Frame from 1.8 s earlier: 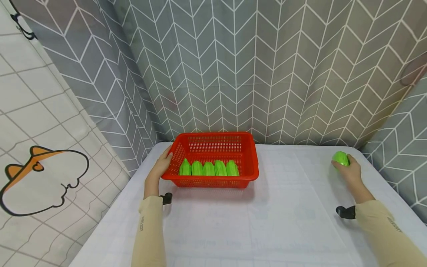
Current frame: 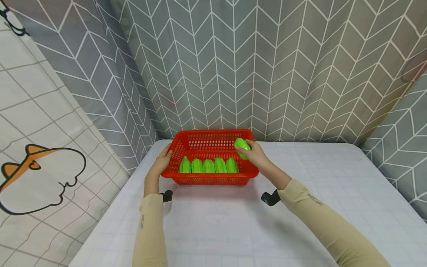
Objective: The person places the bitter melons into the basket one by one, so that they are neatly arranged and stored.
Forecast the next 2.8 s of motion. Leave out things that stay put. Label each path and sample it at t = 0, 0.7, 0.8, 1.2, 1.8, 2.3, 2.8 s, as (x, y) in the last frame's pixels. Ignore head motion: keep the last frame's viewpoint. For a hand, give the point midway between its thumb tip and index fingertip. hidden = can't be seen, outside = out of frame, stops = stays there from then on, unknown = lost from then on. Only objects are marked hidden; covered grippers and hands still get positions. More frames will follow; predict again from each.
green bitter melon: (242, 148) (239, 157) (239, 158) (239, 159) (239, 162) (240, 163) hidden
right hand: (241, 144) (234, 157) stops

